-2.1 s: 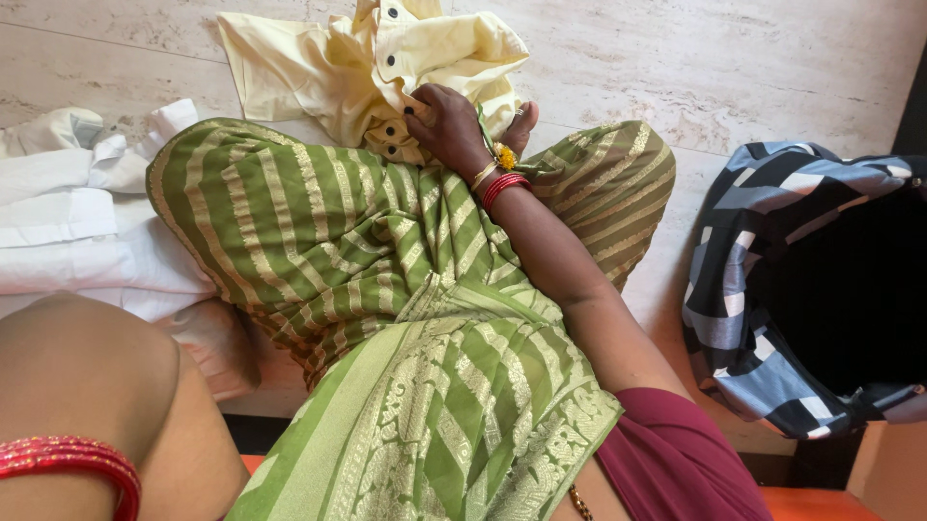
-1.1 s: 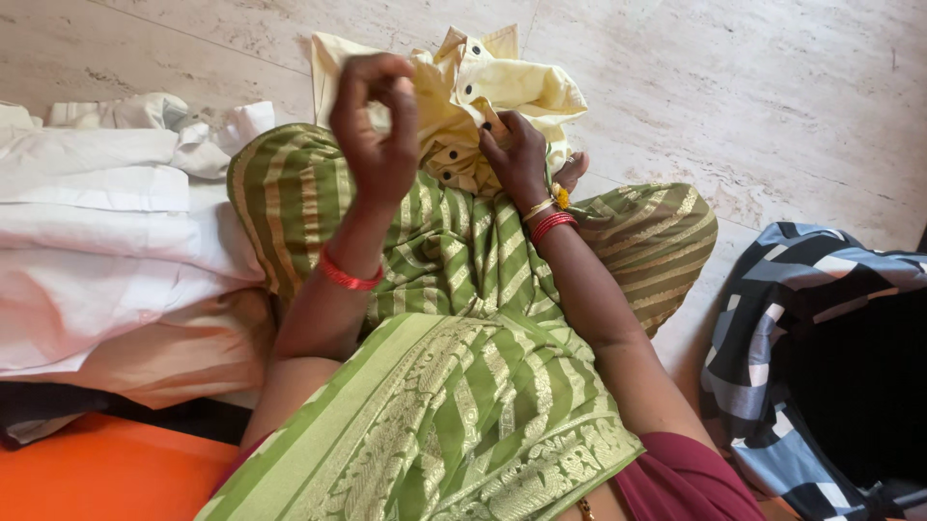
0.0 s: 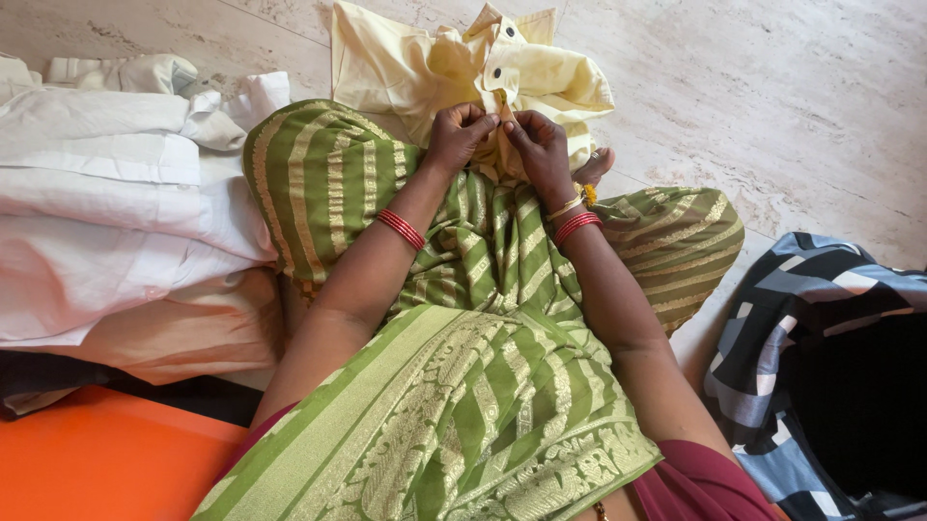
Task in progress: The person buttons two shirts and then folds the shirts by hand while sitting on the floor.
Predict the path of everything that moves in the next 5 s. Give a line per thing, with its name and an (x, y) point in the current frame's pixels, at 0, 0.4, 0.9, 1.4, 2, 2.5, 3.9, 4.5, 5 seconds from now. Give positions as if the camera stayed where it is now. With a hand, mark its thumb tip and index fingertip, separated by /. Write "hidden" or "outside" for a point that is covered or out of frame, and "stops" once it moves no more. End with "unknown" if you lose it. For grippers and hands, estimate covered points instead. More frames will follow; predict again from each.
pale yellow shirt with dark buttons: (478, 80) (481, 77) (482, 72) (481, 75) (480, 80) (480, 80) (480, 73) (504, 95) (517, 53)
left hand: (495, 117)/(490, 128) (498, 120)/(495, 132) (498, 118)/(488, 112) (504, 129)/(511, 116) (503, 129)/(501, 125) (506, 131)/(503, 127) (493, 123)/(493, 117) (494, 37)/(500, 31) (499, 70)/(502, 60)
right hand: (507, 125)/(504, 124) (501, 138)/(513, 125) (500, 140)/(518, 127) (505, 138)/(520, 122) (508, 136)/(518, 131) (511, 133)/(521, 131) (506, 128)/(510, 117) (559, 100)/(566, 97) (554, 83)/(559, 78)

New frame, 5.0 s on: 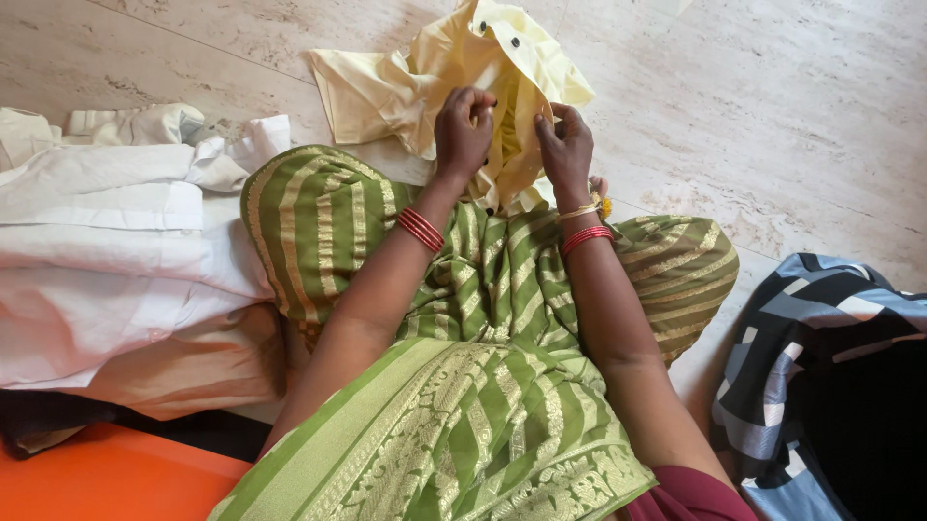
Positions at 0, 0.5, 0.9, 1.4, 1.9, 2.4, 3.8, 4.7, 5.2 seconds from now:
pale yellow shirt with dark buttons: (501, 90) (488, 72) (481, 71) (477, 97) (466, 101) (466, 104) (471, 96) (471, 103) (467, 94)
left hand: (484, 107)/(486, 98) (498, 112)/(487, 87) (498, 113)/(491, 94) (483, 134)/(475, 131) (483, 148)/(473, 142) (482, 142)/(486, 131) (490, 145)/(478, 132) (477, 145)/(483, 141) (467, 130)/(471, 117)
right hand: (539, 117)/(543, 111) (519, 129)/(523, 128) (517, 131)/(524, 128) (531, 127)/(531, 127) (500, 144)/(501, 145) (498, 147)/(497, 142) (486, 165)/(499, 157) (471, 374)/(537, 191) (547, 152)/(567, 95)

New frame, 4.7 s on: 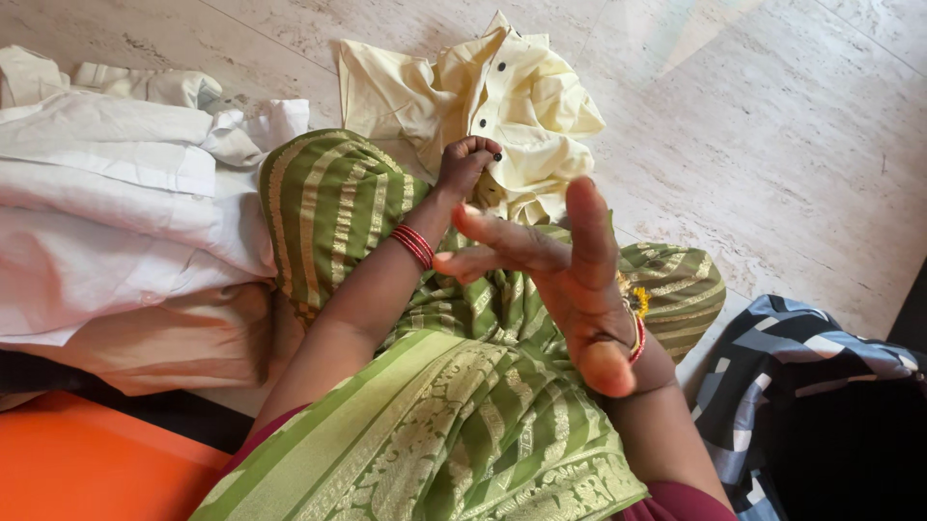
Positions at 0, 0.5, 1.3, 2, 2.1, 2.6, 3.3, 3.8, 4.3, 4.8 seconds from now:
pale yellow shirt with dark buttons: (492, 113) (493, 102) (510, 100) (493, 104) (496, 100) (499, 103) (502, 102) (499, 115) (504, 106) (503, 102)
left hand: (493, 153)/(499, 150) (489, 136)/(494, 124) (506, 106)/(495, 72) (500, 132)/(508, 126) (500, 133)/(502, 127) (511, 140)/(509, 145) (506, 145)/(510, 143) (501, 148)/(506, 146) (503, 150)/(504, 147) (511, 152)/(514, 151)
right hand: (536, 310)/(631, 136) (566, 162)/(591, 112) (551, 145)/(580, 118) (512, 171)/(514, 135) (511, 170)/(513, 134) (516, 164)/(516, 152) (513, 158)/(529, 131) (683, 145)/(762, 146) (509, 152)/(535, 132) (529, 152)/(531, 156)

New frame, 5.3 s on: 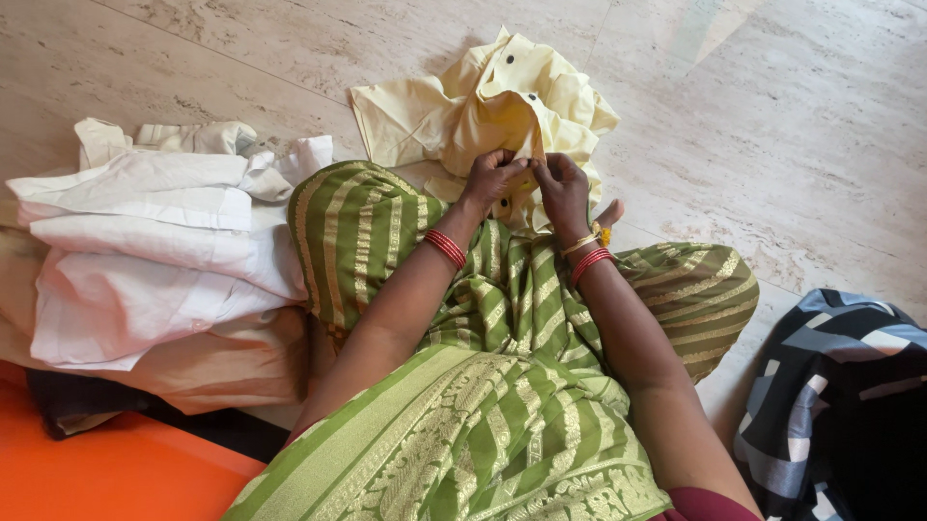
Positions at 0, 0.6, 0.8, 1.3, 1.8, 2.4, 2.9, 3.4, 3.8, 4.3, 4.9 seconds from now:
left hand: (523, 160)/(526, 160) (522, 159)/(525, 159) (525, 160)/(528, 160) (527, 161)/(528, 165) (518, 171)/(520, 175) (519, 167)/(527, 164) (508, 149)/(511, 149) (501, 177)/(483, 162) (516, 180)/(507, 185) (514, 165)/(515, 162) (518, 160)/(503, 147)
right hand: (536, 162)/(538, 163) (535, 165)/(535, 161) (535, 167)/(534, 163) (540, 168)/(536, 168) (527, 174)/(532, 172) (525, 175)/(530, 171) (542, 155)/(542, 159) (497, 204)/(523, 201) (501, 200)/(518, 184) (513, 183)/(519, 169) (526, 178)/(525, 160)

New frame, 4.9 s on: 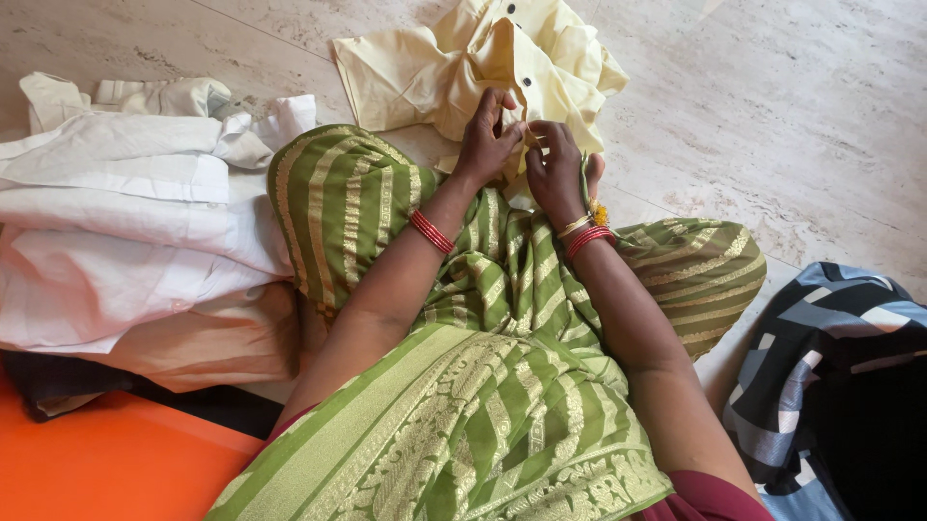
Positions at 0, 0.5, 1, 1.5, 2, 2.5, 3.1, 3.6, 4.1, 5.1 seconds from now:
pale yellow shirt with dark buttons: (505, 75) (511, 77) (508, 73) (510, 74) (513, 77) (529, 74) (510, 73) stops
left hand: (523, 124)/(507, 109) (521, 121)/(524, 112) (523, 132)/(526, 107) (527, 134)/(529, 110) (527, 137)/(527, 115) (543, 135)/(543, 117) (526, 136)/(525, 119) (525, 135)/(522, 120) (527, 132)/(521, 119) (523, 133)/(515, 115)
right hand: (531, 145)/(532, 125) (543, 131)/(543, 128) (533, 135)/(539, 131) (536, 133)/(536, 135) (540, 133)/(537, 142) (553, 132)/(554, 140) (539, 133)/(537, 134) (535, 138)/(533, 134) (538, 135)/(531, 134) (528, 143)/(535, 136)

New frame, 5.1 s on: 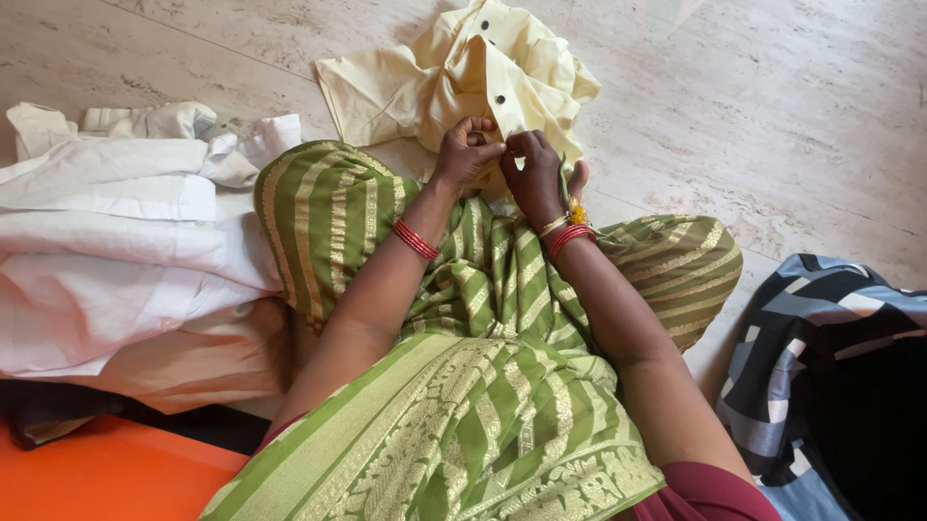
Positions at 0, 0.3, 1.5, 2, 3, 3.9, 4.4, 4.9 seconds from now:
pale yellow shirt with dark buttons: (482, 90) (477, 94) (474, 96) (491, 82) (380, 101) outside outside (509, 73)
left hand: (500, 145)/(491, 128) (498, 145)/(490, 133) (473, 130)/(444, 106) (482, 181)/(442, 108) outside (451, 72)/(413, 26) (389, 13)/outside (312, 66)/(330, 60)
right hand: (505, 153)/(510, 146) (503, 155)/(507, 147) (473, 199)/(500, 134) (601, 104)/(593, 92) (695, 200)/(687, 167) (576, 96)/(587, 76) (557, 114)/(575, 86) (606, 142)/(641, 120)

